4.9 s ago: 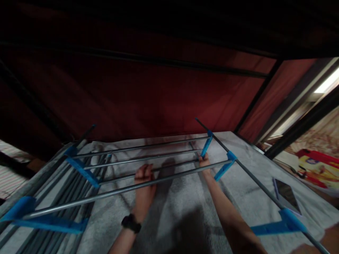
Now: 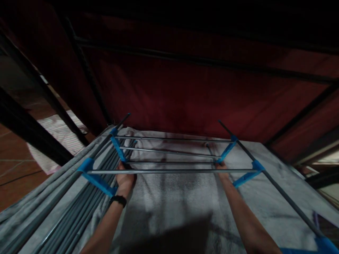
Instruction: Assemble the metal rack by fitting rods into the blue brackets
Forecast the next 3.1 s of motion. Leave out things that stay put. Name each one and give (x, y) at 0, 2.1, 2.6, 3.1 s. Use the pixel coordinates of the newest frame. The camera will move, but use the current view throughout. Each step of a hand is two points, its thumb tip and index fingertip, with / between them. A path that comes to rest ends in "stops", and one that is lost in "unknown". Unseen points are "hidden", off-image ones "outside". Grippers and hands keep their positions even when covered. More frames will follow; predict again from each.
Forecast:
grey metal rod: (169, 152) (164, 148) stops

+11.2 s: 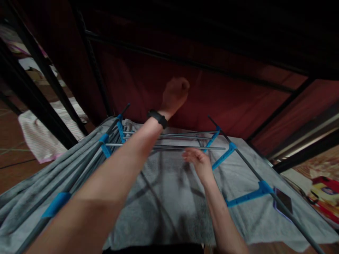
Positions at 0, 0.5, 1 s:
right hand: (188, 153)/(183, 152) (147, 138)/(144, 139) (139, 143)/(139, 141)

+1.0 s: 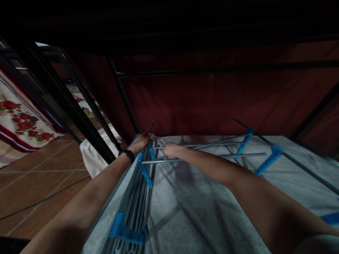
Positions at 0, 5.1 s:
rack side frame with blue brackets: (276, 151) (283, 147)
grey metal rod: (199, 147) (195, 132)
right hand: (167, 156)/(166, 154) (248, 127)/(246, 130)

